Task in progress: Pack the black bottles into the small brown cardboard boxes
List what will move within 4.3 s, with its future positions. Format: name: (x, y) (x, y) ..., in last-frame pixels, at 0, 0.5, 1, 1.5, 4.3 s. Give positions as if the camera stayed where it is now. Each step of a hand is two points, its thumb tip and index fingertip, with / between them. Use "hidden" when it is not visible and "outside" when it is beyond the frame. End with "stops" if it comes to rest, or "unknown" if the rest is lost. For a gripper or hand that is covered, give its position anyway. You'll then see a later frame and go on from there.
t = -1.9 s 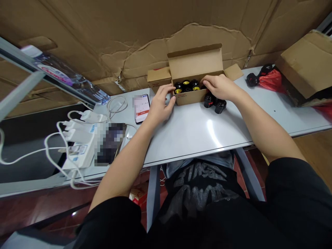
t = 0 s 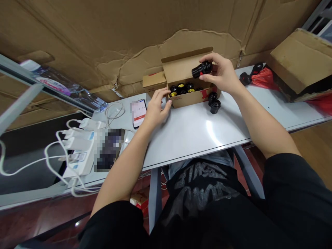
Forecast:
black bottle with red label: (202, 69) (204, 72) (204, 72) (202, 73) (204, 76)
right hand: (195, 82)/(192, 65) (196, 72)/(198, 72) (194, 75)/(195, 71) (195, 79)/(194, 68) (196, 83)/(193, 70)

